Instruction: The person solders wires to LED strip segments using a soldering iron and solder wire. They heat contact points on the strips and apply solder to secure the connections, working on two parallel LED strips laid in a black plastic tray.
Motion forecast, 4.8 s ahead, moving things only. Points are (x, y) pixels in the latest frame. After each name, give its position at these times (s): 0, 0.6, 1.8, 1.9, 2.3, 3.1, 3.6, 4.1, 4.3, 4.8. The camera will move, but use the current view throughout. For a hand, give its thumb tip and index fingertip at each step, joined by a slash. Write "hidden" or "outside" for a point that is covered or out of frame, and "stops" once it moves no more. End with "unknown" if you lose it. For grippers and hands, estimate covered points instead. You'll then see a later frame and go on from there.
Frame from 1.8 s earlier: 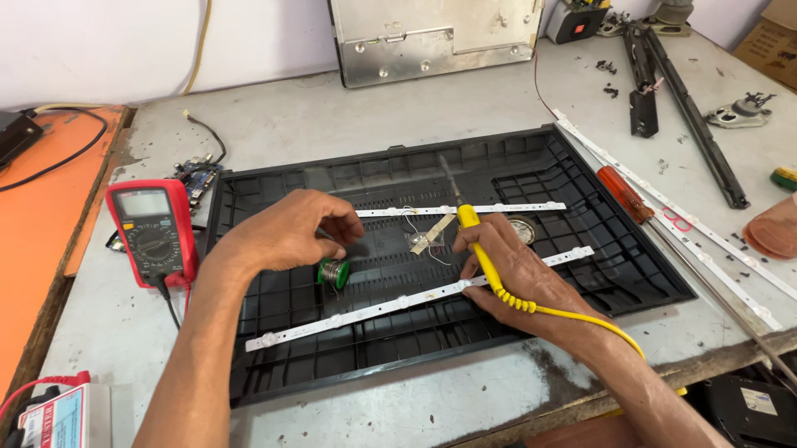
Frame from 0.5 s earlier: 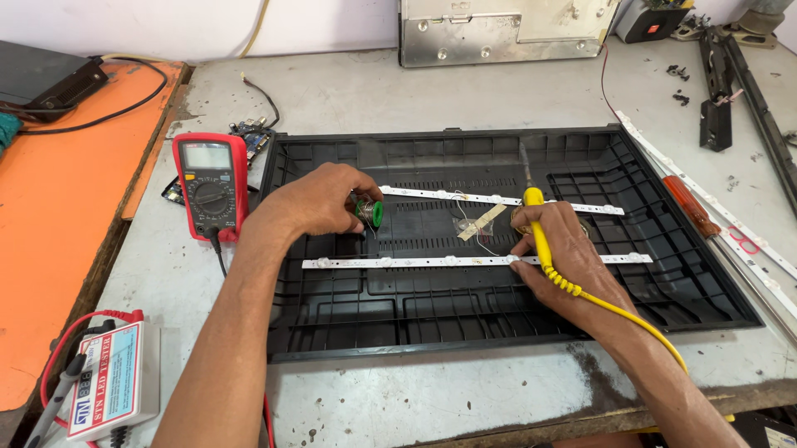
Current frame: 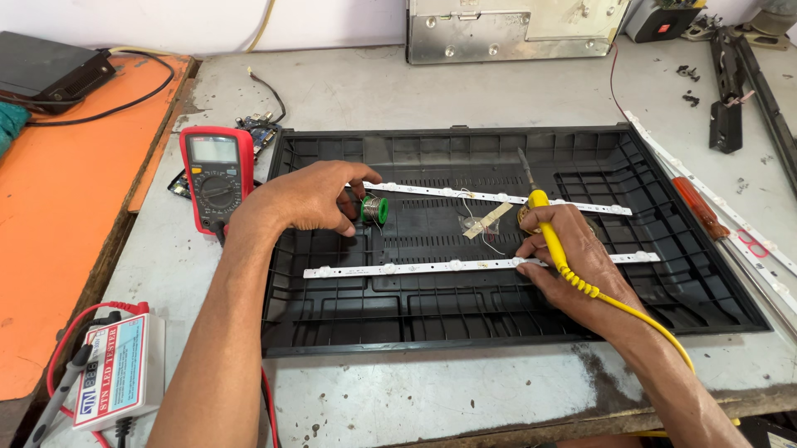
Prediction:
left hand: (348, 235)/(374, 182) (342, 259)/(379, 185) (337, 274)/(385, 196) (337, 272)/(384, 196) (330, 271)/(377, 196) (340, 277)/(385, 201) (343, 276)/(387, 196) stops

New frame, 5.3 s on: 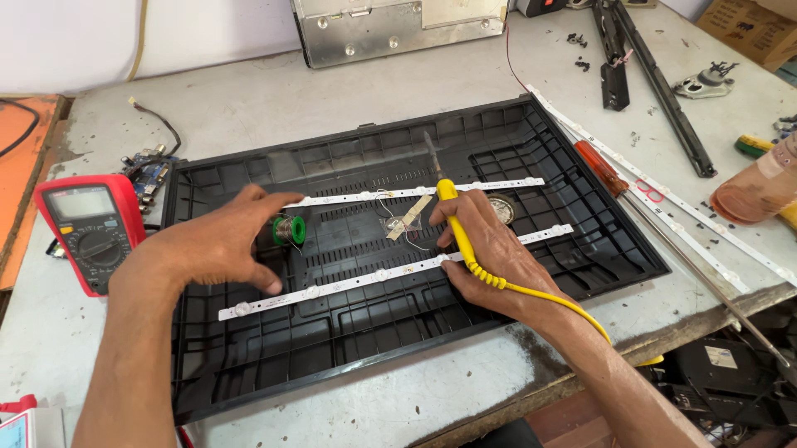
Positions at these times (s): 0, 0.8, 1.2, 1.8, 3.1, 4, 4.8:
yellow soldering iron: (450, 200) (482, 192) (474, 194) (459, 200) (464, 199) (457, 201) (455, 201)
black plastic tray: (398, 243) (392, 231) (390, 230) (389, 232) (389, 227) (390, 214) (391, 216)
thin white wire: (410, 241) hidden hidden hidden (405, 231) (405, 229) (408, 223)
left hand: (280, 291)/(300, 196) (412, 254)/(425, 246) (411, 253)/(423, 245) (412, 259)/(419, 250) (392, 258)/(405, 253) (390, 257)/(404, 252) (410, 281)/(401, 268)
right hand: (450, 261)/(439, 220) (459, 242)/(470, 208) (448, 257)/(461, 214) (438, 273)/(443, 222) (439, 267)/(449, 217) (437, 269)/(444, 221) (439, 268)/(442, 221)

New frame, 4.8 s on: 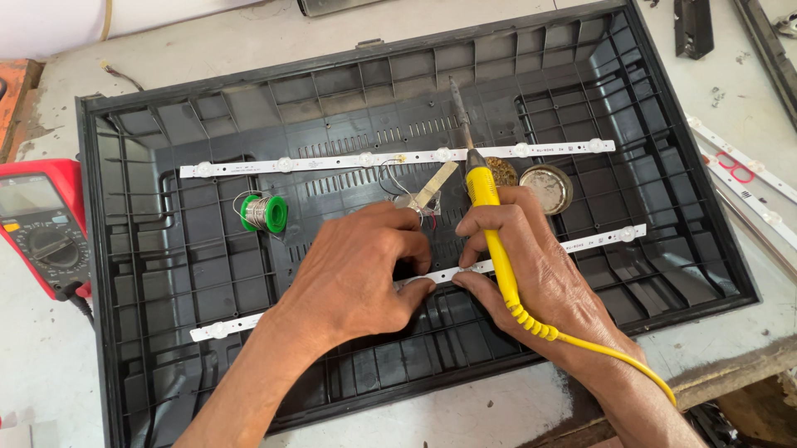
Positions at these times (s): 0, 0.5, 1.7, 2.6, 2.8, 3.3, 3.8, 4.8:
yellow soldering iron: (484, 195) (484, 195) (486, 194) (483, 196) (483, 197) (485, 195) (483, 195) (513, 174)
thin white wire: (421, 224) (423, 223) (422, 229) (425, 227) (426, 227) (423, 247) stops
left hand: (423, 295)/(413, 277) (424, 261)/(415, 262) (392, 298)/(409, 297) (390, 302)/(400, 305) (382, 299)/(419, 297) (410, 294)/(396, 285) (410, 301)/(413, 283) (405, 300)/(412, 289)
right hand: (460, 279)/(466, 223) (460, 278)/(466, 222) (461, 280)/(469, 223) (462, 283)/(468, 224) (463, 282)/(468, 224) (458, 283)/(470, 225) (459, 285)/(468, 229) (452, 272)/(487, 193)

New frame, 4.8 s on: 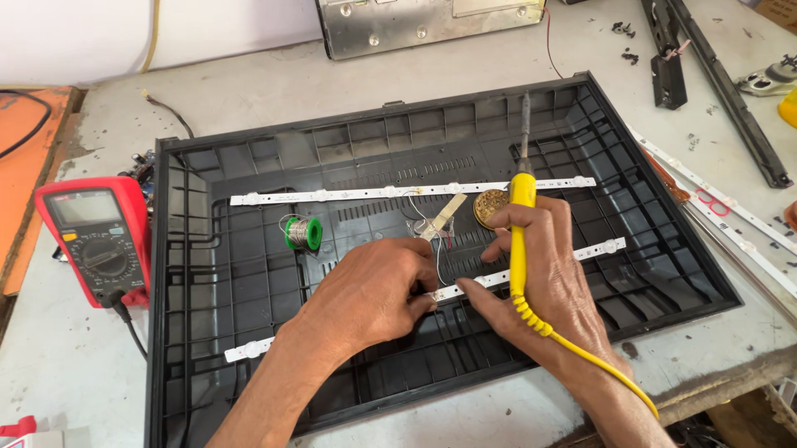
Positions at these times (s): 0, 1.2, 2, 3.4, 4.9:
yellow soldering iron: (522, 200) (503, 208) (504, 209) (508, 203) (543, 196)
right hand: (469, 285)/(501, 216) (457, 293)/(484, 223) (458, 293)/(480, 217) (450, 293)/(483, 216) (481, 265)/(516, 211)

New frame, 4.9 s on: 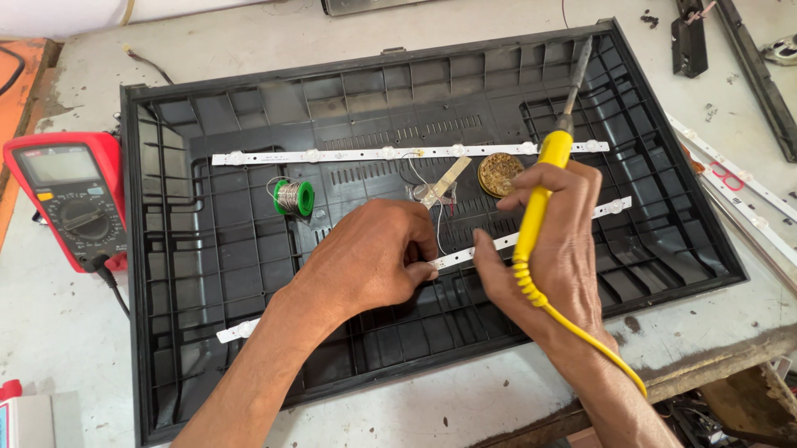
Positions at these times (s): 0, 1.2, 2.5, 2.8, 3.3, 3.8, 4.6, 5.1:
yellow soldering iron: (552, 159) (522, 174) (666, 173) (658, 256) (619, 264) (602, 262) (588, 256) (585, 256)
black plastic tray: (415, 208) (422, 224) stops
thin white wire: (438, 228) (425, 241) (438, 221) (437, 221) stops
left hand: (430, 282)/(425, 264) (398, 247)/(417, 241) (431, 247)/(432, 238) stops
right hand: (481, 236)/(522, 176) (490, 272)/(504, 188) (689, 178)/(672, 151) (726, 237)/(648, 254) (670, 237)/(616, 250) (648, 238)/(598, 232) (624, 222)/(580, 230) (622, 223)/(578, 231)

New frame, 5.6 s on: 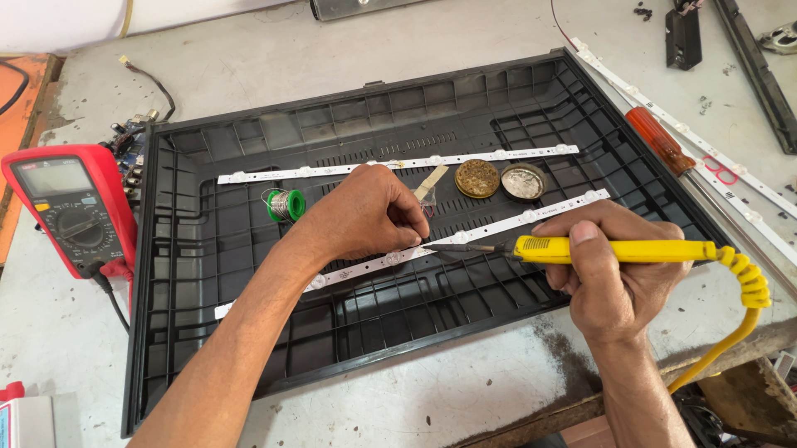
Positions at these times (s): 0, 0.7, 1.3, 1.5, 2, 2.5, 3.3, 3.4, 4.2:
yellow soldering iron: (555, 250) (560, 255) (554, 254) (553, 254) (559, 253) (596, 248) (632, 236) stops
left hand: (418, 239)/(421, 234) (414, 238)/(421, 234) (413, 238)/(422, 235) (412, 238)/(421, 235) (413, 239)/(421, 236) (420, 227)/(410, 215) (429, 240)/(438, 242) (429, 240)/(442, 241) (426, 243)/(434, 231)
right hand: (585, 220)/(550, 227) (592, 228)/(557, 227) (584, 226)/(548, 229) (584, 227)/(549, 228) (592, 227)/(556, 227) (640, 229)/(590, 235) (692, 219)/(628, 244) (690, 220)/(627, 245) (688, 217)/(631, 238)

